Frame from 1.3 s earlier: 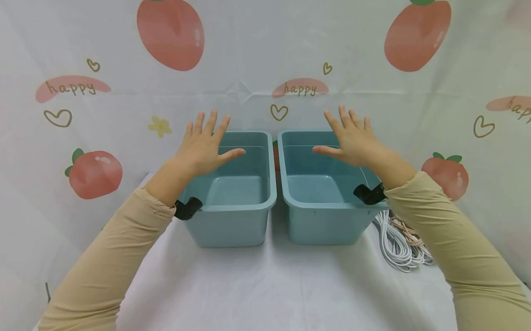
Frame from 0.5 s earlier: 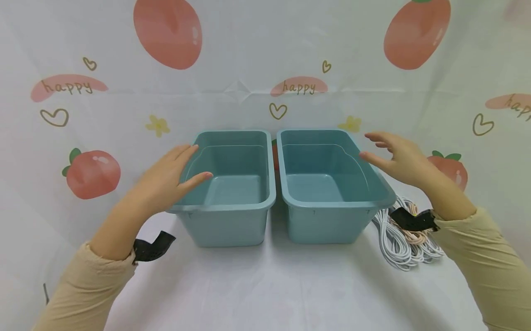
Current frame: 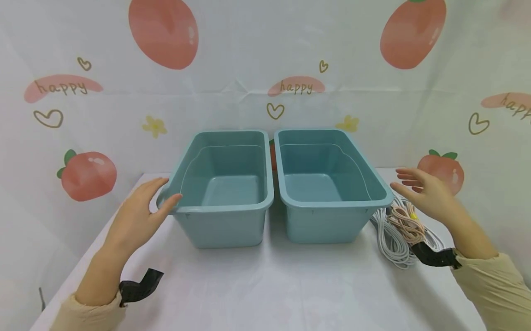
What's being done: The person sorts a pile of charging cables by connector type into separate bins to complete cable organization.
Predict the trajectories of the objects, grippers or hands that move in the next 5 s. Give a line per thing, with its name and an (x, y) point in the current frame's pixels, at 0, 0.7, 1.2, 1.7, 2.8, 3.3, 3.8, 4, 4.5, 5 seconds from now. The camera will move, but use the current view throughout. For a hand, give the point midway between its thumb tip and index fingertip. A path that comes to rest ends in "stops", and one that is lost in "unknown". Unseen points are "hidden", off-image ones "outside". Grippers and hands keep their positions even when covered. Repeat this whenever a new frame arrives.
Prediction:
small folded pink cable: (404, 221) (404, 221) (403, 219) (404, 218) (412, 191) (412, 178) (404, 165) (398, 160) (379, 146) (351, 140)
left hand: (169, 188) (169, 199) stops
right hand: (395, 178) (412, 211) (413, 222) (414, 221) (418, 193) (425, 178) (414, 164) (408, 161) (388, 147) (360, 138)

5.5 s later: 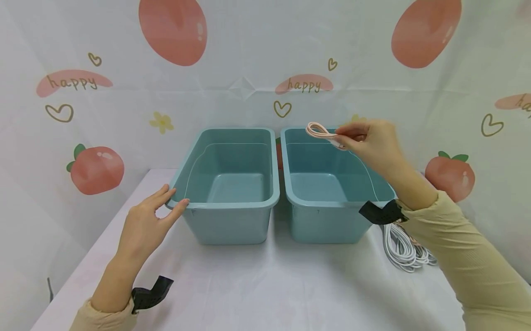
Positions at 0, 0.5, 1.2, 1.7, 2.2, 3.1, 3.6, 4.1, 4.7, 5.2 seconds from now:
small folded pink cable: (327, 135) (300, 132) (276, 123) (264, 121) (255, 125) (248, 139) (254, 144) (253, 183) stops
right hand: (334, 135) (306, 132) (279, 121) (266, 118) (256, 121) (247, 137) (252, 144) (251, 143) (254, 129) (285, 128)

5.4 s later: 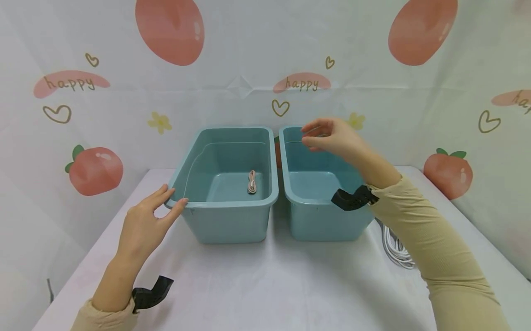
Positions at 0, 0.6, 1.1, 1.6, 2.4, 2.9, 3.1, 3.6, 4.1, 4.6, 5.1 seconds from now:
loosely bundled pink cable: (412, 228) (412, 228) (412, 228) (412, 228) (411, 225) (410, 216) (411, 212) (410, 192) (411, 175) (397, 165) (363, 155)
right hand: (301, 136) (373, 149) (410, 190) (417, 220) (420, 224) (423, 216) (421, 213) (424, 193) (426, 179) (411, 166) (379, 155)

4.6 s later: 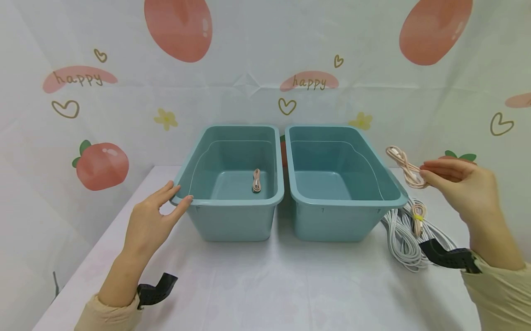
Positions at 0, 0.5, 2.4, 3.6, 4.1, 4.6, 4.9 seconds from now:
loosely bundled pink cable: (407, 167) (373, 156) (267, 141) (239, 133) (235, 132) (234, 136) (236, 138)
right hand: (421, 168) (388, 156) (275, 138) (242, 127) (239, 127) (238, 132) (239, 133)

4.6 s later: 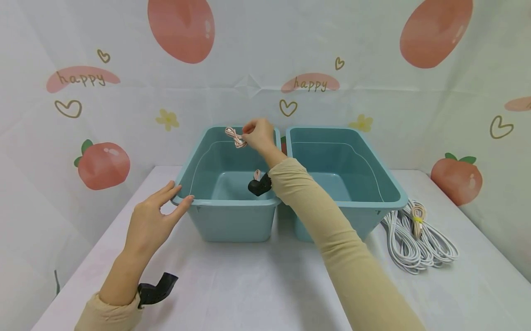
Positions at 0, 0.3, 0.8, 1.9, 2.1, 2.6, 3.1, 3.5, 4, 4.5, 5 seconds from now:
loosely bundled pink cable: (236, 137) (237, 138) (240, 141) (256, 174) stops
right hand: (240, 133) (240, 134) (244, 135) (245, 121) (254, 116) (288, 123) (334, 145) (374, 162) (408, 182) (417, 208) (421, 221)

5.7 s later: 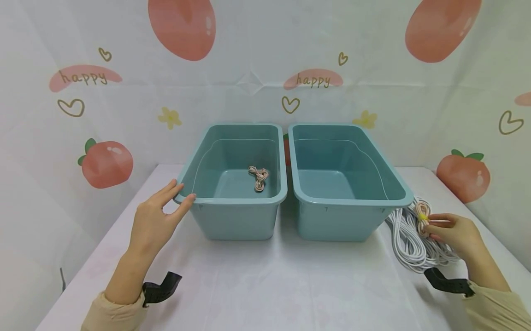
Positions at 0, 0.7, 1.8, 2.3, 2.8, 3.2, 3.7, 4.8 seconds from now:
pink cable with yellow tie: (423, 218) (422, 207) (427, 184) (412, 170) (391, 157) (367, 151) (338, 141) (280, 124)
right hand: (428, 223) (426, 213) (431, 194) (419, 178) (398, 166) (375, 158) (344, 147) (284, 128)

